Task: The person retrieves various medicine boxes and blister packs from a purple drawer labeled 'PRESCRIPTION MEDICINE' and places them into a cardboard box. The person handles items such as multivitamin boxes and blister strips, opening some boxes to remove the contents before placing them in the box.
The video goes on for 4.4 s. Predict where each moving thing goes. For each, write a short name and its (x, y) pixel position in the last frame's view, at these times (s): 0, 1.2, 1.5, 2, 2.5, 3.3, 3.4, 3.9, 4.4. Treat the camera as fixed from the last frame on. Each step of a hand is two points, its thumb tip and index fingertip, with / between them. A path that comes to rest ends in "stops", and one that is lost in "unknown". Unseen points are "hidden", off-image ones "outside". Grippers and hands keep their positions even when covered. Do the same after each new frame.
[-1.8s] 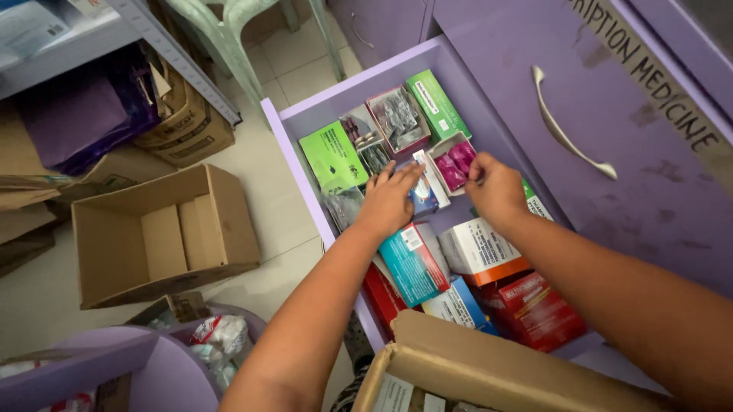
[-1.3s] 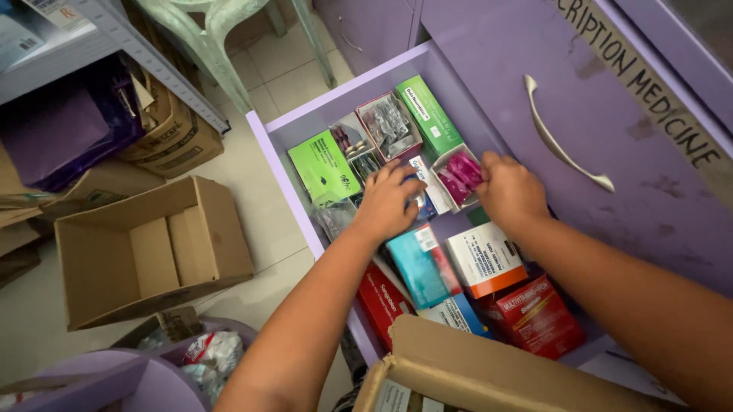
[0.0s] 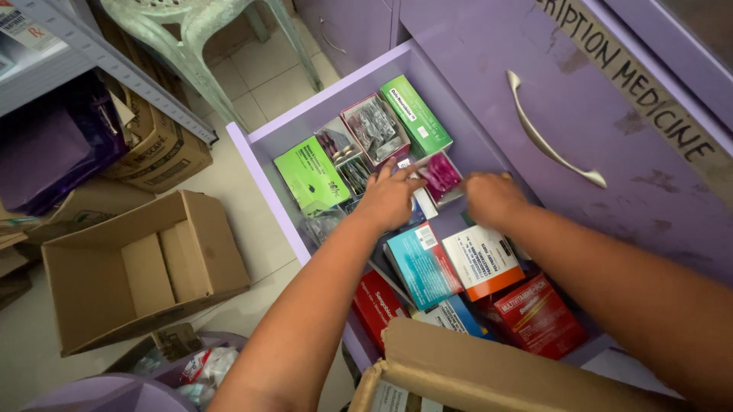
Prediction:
open white box of magenta blister packs: (441, 176) (443, 174) (446, 170) (445, 168) hidden hidden hidden (498, 376) (498, 376)
left hand: (406, 203)/(426, 181) (408, 201)/(421, 186) (406, 198)/(413, 186) (408, 198)/(423, 185) (440, 197)/(450, 186) outside unknown
right hand: (478, 207)/(474, 197) (468, 206)/(469, 193) (449, 204)/(451, 204) (449, 208)/(445, 203) (453, 225)/(451, 211) outside outside unknown

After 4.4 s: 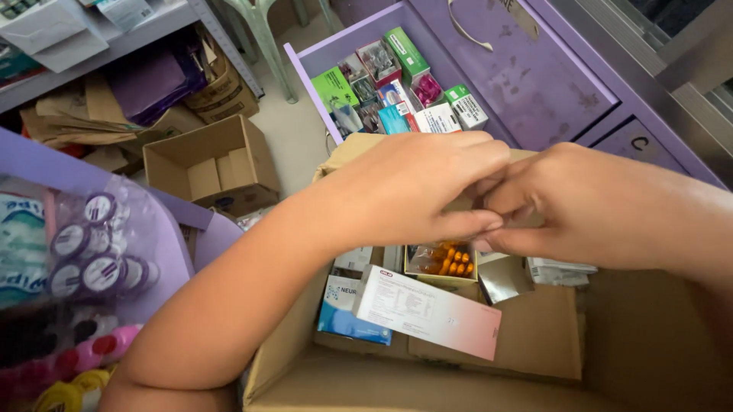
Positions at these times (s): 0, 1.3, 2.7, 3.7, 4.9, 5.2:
flat white and pink box: (428, 312) (428, 312) (449, 334) (505, 377) (463, 282) (463, 282)
left hand: (487, 229)/(499, 184) (427, 340)/(429, 309) (392, 357)/(384, 314) (443, 373)/(467, 333) (442, 113)/(445, 95) (439, 77)/(434, 65)
right hand: (488, 249)/(487, 238) (486, 339)/(450, 309) (523, 396)/(483, 370) (537, 400)/(514, 368) (464, 118)/(448, 115) (442, 81)/(439, 78)

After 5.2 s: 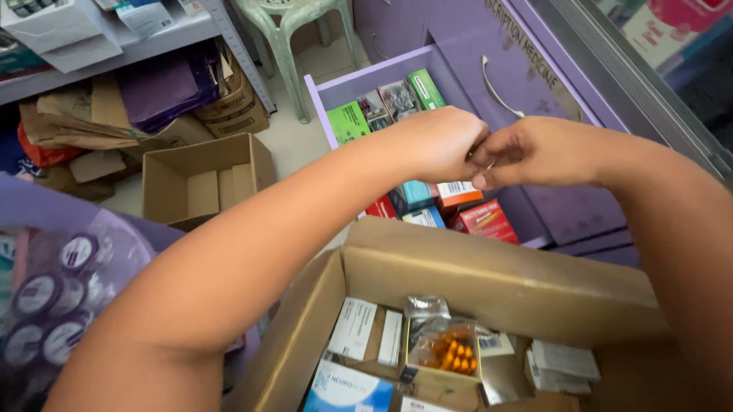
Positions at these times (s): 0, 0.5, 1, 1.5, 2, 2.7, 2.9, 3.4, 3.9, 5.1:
teal and red multivitamin box: (415, 193) (415, 193) (415, 193) (415, 193) (406, 172) (406, 168) (407, 162) (433, 155) (417, 164) (410, 171)
left hand: (472, 178)/(467, 161) (449, 156)/(452, 152) (440, 147)/(438, 142) (382, 153)/(382, 140) (389, 175)/(390, 159) (389, 173)/(394, 153) (388, 161)/(392, 143) (406, 152)/(406, 137) (394, 166)/(395, 148) (378, 167)/(384, 149)
right hand: (476, 186)/(470, 175) (469, 163)/(466, 161) (449, 160)/(443, 158) (422, 173)/(418, 140) (408, 185)/(407, 142) (407, 181)/(407, 129) (415, 168)/(412, 119) (442, 151)/(441, 114) (419, 167)/(426, 120) (410, 176)/(406, 150)

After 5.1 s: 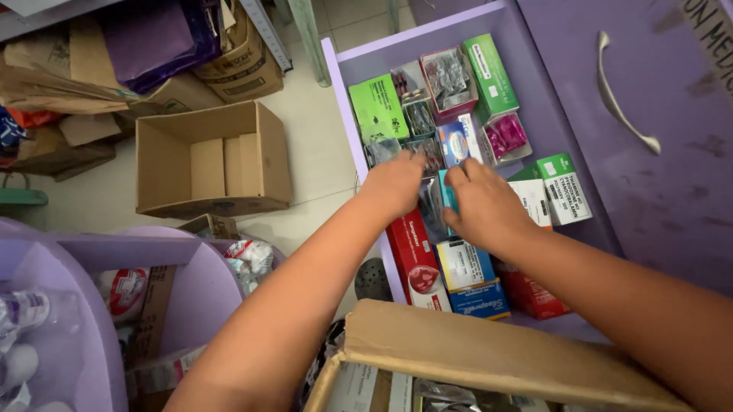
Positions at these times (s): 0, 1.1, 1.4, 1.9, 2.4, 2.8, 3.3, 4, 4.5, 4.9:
teal and red multivitamin box: (450, 199) (458, 195) (458, 195) (458, 195) (451, 188) (444, 182) (456, 190) stops
red Multivitamins+Iron box: (536, 296) (536, 296) (536, 296) (536, 296) (536, 296) (536, 296) (536, 296) (557, 278) (598, 281) (621, 289)
green and white medicine box: (562, 189) (562, 189) (562, 189) (562, 189) (562, 189) (541, 168) (554, 173) (558, 183) stops
white and orange medicine box: (529, 204) (529, 204) (529, 204) (529, 204) (512, 209) (534, 211) (538, 214) (518, 200) stops
left hand: (408, 191)/(418, 164) (400, 217)/(398, 218) (404, 201)/(400, 192) (405, 214)/(397, 191) (473, 194)/(482, 168) (500, 249)/(513, 176) (522, 246)/(533, 212) (488, 275)/(500, 255) (491, 277)/(520, 250) (490, 277)/(528, 251)
right hand: (451, 217)/(451, 177) (423, 278)/(416, 236) (426, 278)/(421, 239) (441, 275)/(430, 249) (506, 231)/(512, 212) (555, 196)/(541, 156) (560, 211)/(557, 190) (526, 290)/(547, 226) (537, 287)/(550, 229) (541, 293)/(558, 230)

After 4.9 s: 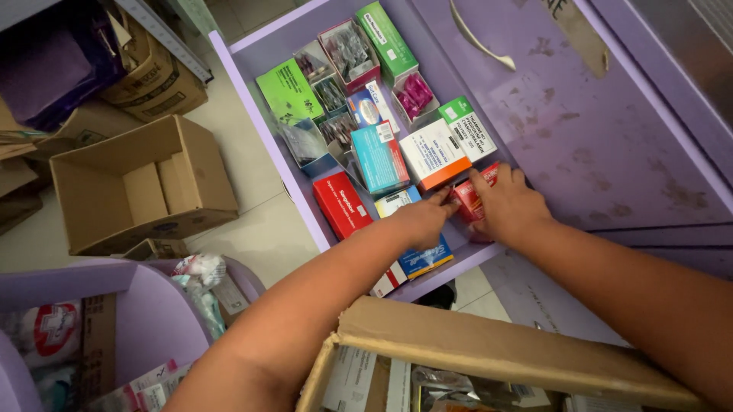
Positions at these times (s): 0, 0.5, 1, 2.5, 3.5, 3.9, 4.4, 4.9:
blue Salonpas box with yellow edges: (426, 257) (426, 257) (426, 257) (411, 264) (425, 239) (451, 227) (463, 227) (459, 219)
left hand: (428, 233)/(459, 202) (392, 215)/(394, 211) (385, 241)/(376, 212) (384, 265)/(391, 256) (407, 260)/(391, 255) (432, 248)/(423, 221) (437, 242)/(434, 229) (422, 240)/(427, 206)
right hand: (471, 235)/(473, 174) (453, 233)/(453, 228) (435, 263)/(440, 227) (425, 258)/(436, 257) (419, 237)/(459, 223) (442, 187)/(463, 211) (453, 226)/(468, 187) (460, 230)/(490, 217)

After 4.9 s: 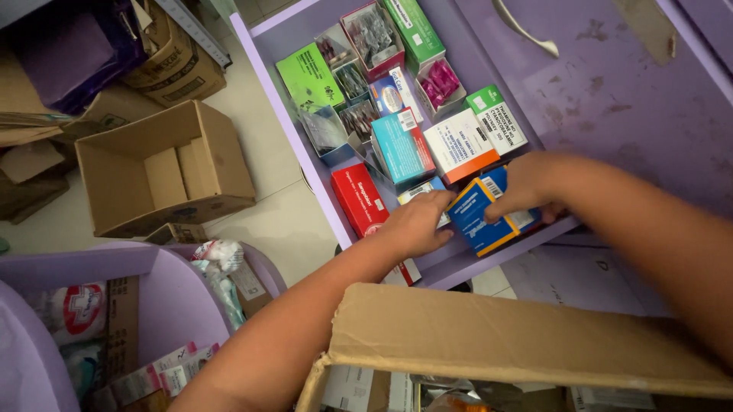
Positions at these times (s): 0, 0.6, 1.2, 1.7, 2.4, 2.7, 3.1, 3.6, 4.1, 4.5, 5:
teal and red multivitamin box: (402, 145) (402, 145) (402, 145) (402, 145) (402, 145) (402, 145) (403, 149) (403, 145) (420, 147) stops
blue Salonpas box with yellow edges: (490, 213) (493, 217) (477, 221) (467, 219) (466, 216) (452, 212) stops
white box with light blue and yellow ends: (420, 195) (420, 190) (434, 207) (434, 212) (427, 213) (426, 217) (390, 200) stops
long red and white Sangobion box: (371, 219) (371, 219) (371, 219) (371, 219) (371, 219) (371, 219) (371, 219) (371, 219) (382, 230) (388, 232) (388, 233)
left hand: (449, 234)/(455, 198) (461, 231)/(458, 195) (425, 227)/(422, 195) (422, 236)/(423, 193) (422, 247)/(401, 194) (414, 230)/(396, 198) (377, 189)/(358, 137) (355, 168)/(370, 147) (364, 178)/(363, 175) (366, 170)/(362, 164) (364, 169)/(362, 160)
right hand: (491, 225)/(522, 212) (479, 232)/(522, 224) (467, 240)/(504, 205) (480, 240)/(465, 224) (487, 243)/(478, 229) (445, 210)/(455, 200) (412, 190)/(412, 137) (395, 175)/(394, 143) (406, 238)/(383, 206) (400, 231)/(390, 204) (409, 220)/(402, 174)

